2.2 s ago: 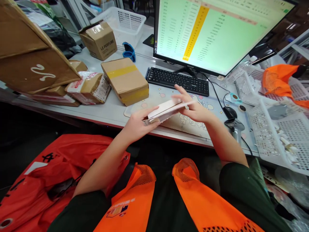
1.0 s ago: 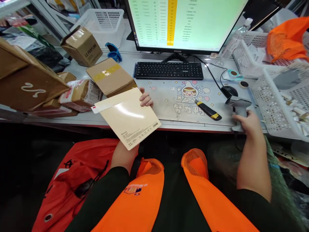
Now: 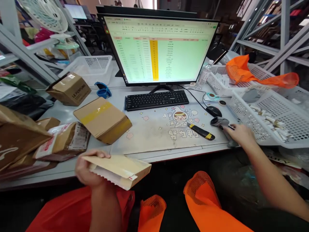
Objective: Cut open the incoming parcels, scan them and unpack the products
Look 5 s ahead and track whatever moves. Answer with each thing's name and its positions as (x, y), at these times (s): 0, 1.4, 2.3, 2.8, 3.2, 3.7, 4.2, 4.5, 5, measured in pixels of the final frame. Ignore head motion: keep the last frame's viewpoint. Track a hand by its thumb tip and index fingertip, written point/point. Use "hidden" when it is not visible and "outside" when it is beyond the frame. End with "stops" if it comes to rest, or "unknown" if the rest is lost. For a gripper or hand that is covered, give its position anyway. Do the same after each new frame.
flat beige product package: (118, 170) outside hidden hidden hidden hidden hidden hidden hidden
grey barcode scanner: (222, 125) (240, 129) (224, 126) (226, 124) (235, 141) (211, 128) (223, 128) (227, 128) (227, 128)
cardboard box with yellow tape: (102, 120) (102, 120) (102, 120) (129, 130) (162, 143) (159, 135) (129, 153) (134, 138) (130, 140)
right hand: (223, 126)/(227, 126) outside (227, 135)/(229, 131) (227, 129)/(233, 132) (228, 156)/(221, 147) (215, 149)/(206, 140) unknown

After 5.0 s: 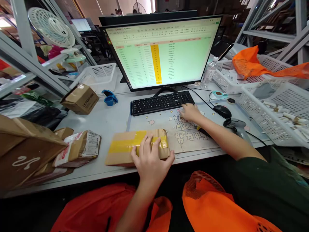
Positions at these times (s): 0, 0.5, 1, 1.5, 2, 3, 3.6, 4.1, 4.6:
cardboard box with yellow tape: (138, 148) (138, 144) (134, 145) (124, 145) (140, 153) (138, 153) (166, 146) (165, 146) (170, 143)
black and yellow utility knife: (202, 130) (190, 151) (174, 148) (204, 140) (170, 168) (200, 133) (171, 149) (201, 131) (194, 120)
left hand: (168, 151)/(161, 138) (157, 160)/(149, 144) (156, 162)/(150, 145) (126, 163)/(106, 158) (129, 176)/(132, 151) (130, 169)/(120, 152) (167, 168)/(160, 166) (165, 165)/(158, 163) (166, 129)/(160, 118)
right hand: (181, 112)/(184, 108) (190, 153)/(187, 143) (175, 151)/(173, 143) (203, 146)/(201, 140) (175, 175)/(170, 160) (197, 138)/(194, 130) (171, 161)/(167, 149) (198, 141)/(196, 132) (192, 127)/(189, 120)

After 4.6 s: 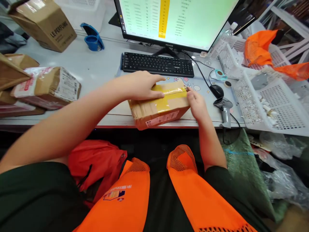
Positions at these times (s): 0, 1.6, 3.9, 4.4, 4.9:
cardboard box with yellow tape: (160, 104) (145, 98) hidden hidden hidden
black and yellow utility knife: (188, 90) hidden (196, 111) stops
light blue beauty product box: hidden (143, 95) hidden hidden (132, 92)
left hand: (160, 87)/(155, 76) (120, 118)/(103, 129) unknown
right hand: (187, 91)/(184, 87) (186, 110)/(169, 110) unknown

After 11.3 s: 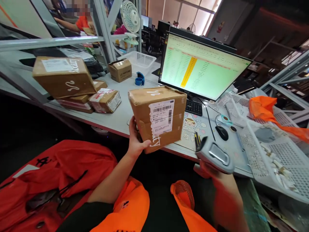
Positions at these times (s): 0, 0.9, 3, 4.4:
grey barcode scanner: (215, 156) (229, 149) stops
black and yellow utility knife: (197, 140) (197, 140) (203, 140) (185, 131)
large cardboard box with clear tape: (158, 118) (144, 113) (138, 117) (152, 112)
left hand: (149, 141)/(135, 117) (136, 121)/(144, 99) (104, 115)/(108, 105) (162, 132)/(163, 132)
right hand: (201, 165)/(199, 157) (210, 126)/(209, 126) (201, 142)/(200, 141) (182, 136)/(181, 128)

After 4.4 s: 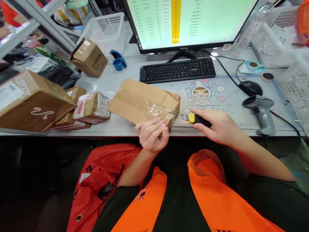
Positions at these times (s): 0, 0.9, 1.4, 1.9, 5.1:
black and yellow utility knife: (197, 119) (158, 107) (163, 106) (243, 92) hidden
large cardboard box with clear tape: (145, 104) (170, 101) (170, 102) (178, 103) (160, 116)
left hand: (167, 128)/(167, 128) (164, 124)/(161, 119) (165, 124)/(160, 120) (164, 107)/(162, 94) (210, 117)/(209, 112)
right hand: (195, 125)/(189, 111) (159, 110)/(167, 109) (166, 110)/(173, 108) (239, 95)/(242, 94) (256, 86)/(249, 83)

